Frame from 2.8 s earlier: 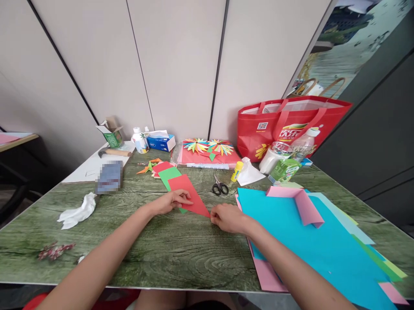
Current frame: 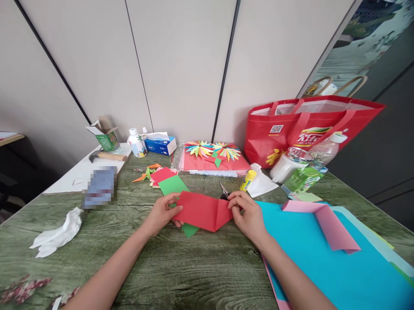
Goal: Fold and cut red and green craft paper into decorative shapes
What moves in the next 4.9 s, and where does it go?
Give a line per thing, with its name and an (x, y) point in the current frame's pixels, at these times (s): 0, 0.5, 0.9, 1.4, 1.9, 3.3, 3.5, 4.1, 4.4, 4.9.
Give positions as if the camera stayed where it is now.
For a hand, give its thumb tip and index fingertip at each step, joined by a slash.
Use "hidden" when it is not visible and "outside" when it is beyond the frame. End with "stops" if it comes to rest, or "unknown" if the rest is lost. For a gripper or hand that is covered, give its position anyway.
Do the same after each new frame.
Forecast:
red folded paper strip: (203, 212) (208, 228) stops
left hand: (187, 206)/(187, 195) (194, 223)/(203, 217) (195, 235)/(204, 223) (192, 240)/(201, 233) (194, 232)/(199, 233) (192, 236)/(193, 239) (191, 236)/(193, 239) (190, 235)/(191, 239) (188, 234)/(189, 239) (184, 234)/(186, 239)
right hand: (236, 206)/(230, 210) (213, 224)/(199, 213) (206, 229)/(200, 225) (205, 232)/(200, 231) (206, 232)/(198, 234) (205, 233)/(194, 233) stops

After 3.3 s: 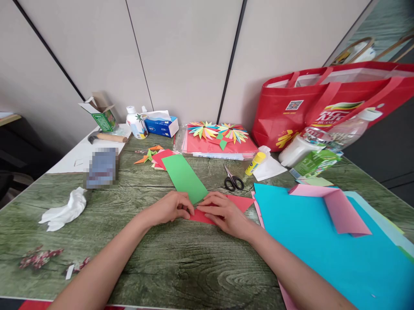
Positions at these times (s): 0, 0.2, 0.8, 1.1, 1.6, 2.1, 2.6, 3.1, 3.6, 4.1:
red folded paper strip: (210, 211) (210, 211) (210, 211) (210, 211) (210, 212) (210, 211) (218, 209) (226, 208) (227, 207) (235, 205)
left hand: (193, 216)/(195, 219) (192, 216)/(195, 219) (191, 215)/(193, 219) (190, 214)/(191, 218) (185, 215)/(188, 219) (190, 213)/(190, 215) (194, 217)/(195, 224) (196, 226)/(209, 222) (196, 229)/(207, 219) (197, 228)/(206, 223)
right hand: (207, 214)/(196, 214) (207, 215)/(196, 215) (206, 215)/(197, 217) (206, 215)/(197, 217) (206, 215)/(197, 216) (206, 215)/(197, 217) (206, 216)/(199, 216) (205, 216)/(199, 216) (205, 218)/(199, 213) (202, 205)/(201, 204)

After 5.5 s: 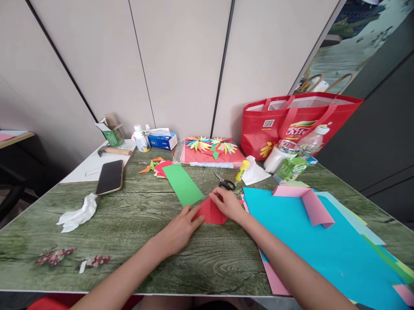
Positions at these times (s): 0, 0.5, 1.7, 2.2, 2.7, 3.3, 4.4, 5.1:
red folded paper strip: (213, 212) (210, 214) (212, 215) (219, 192) (221, 180) (217, 173) stops
left hand: (191, 226)/(206, 218) (193, 226)/(208, 219) (185, 208)/(189, 190) (178, 200)/(187, 187) (181, 199)/(188, 191) (187, 195)/(187, 196) (198, 209)/(194, 192) (192, 199)/(192, 190)
right hand: (211, 195)/(213, 200) (208, 198)/(210, 199) (226, 214)/(217, 196) (223, 190)/(223, 192) (220, 191)/(225, 173) (219, 188)/(217, 189) (212, 194)/(209, 198) (200, 205)/(204, 199)

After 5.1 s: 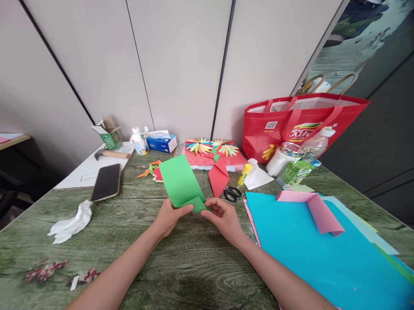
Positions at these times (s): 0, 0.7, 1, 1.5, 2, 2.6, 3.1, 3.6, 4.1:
green folded paper strip: (182, 183) (186, 186) (186, 186) (183, 187) (174, 219) (174, 220) (171, 219) (173, 217) (173, 216)
left hand: (193, 206)/(193, 197) (195, 206)/(194, 199) (188, 197)/(187, 190) (178, 193)/(159, 180) (197, 245)/(202, 226) (193, 238)/(202, 230) (195, 238)/(201, 228) (193, 232)/(199, 225) (196, 234)/(199, 224)
right hand: (201, 213)/(206, 206) (202, 209)/(202, 206) (202, 211)/(201, 208) (210, 201)/(211, 204) (208, 217)/(212, 222) (207, 218)/(208, 218) (213, 228)/(202, 218) (211, 232)/(201, 221) (211, 226)/(202, 222)

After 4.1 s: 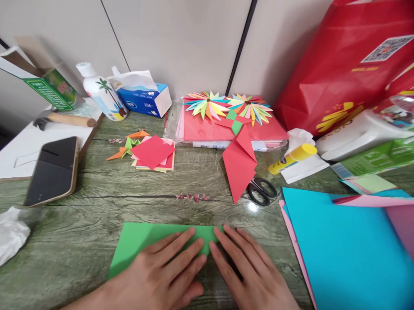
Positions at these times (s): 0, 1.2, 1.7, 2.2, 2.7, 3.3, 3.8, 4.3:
green folded paper strip: (160, 242) (162, 242) (162, 242) (163, 243) (160, 246) (158, 249) (162, 256) (165, 270)
left hand: (201, 285)/(206, 259) (200, 279)/(208, 258) (196, 280)/(207, 260) (198, 279)/(207, 259) (202, 289)/(208, 260) (200, 303)/(206, 268) outside/(203, 285) (192, 259)/(213, 235)
right hand: (230, 272)/(210, 248) (233, 271)/(213, 251) (231, 271)/(211, 252) (232, 273)/(211, 248) (218, 242)/(223, 248) (221, 235)/(222, 235) (231, 226)/(231, 223) (210, 253)/(211, 253)

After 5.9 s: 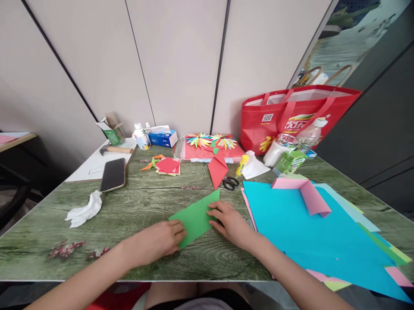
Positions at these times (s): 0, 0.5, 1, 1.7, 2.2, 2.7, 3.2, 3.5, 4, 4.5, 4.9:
right hand: (211, 222)/(207, 215) (212, 225)/(211, 220) (204, 227)/(200, 194) (204, 226)/(202, 194) (203, 227)/(200, 197) (203, 225)/(201, 193) (204, 225)/(200, 203) (203, 224)/(194, 205) (198, 226)/(184, 214) (199, 223)/(186, 208) (201, 221)/(187, 211)

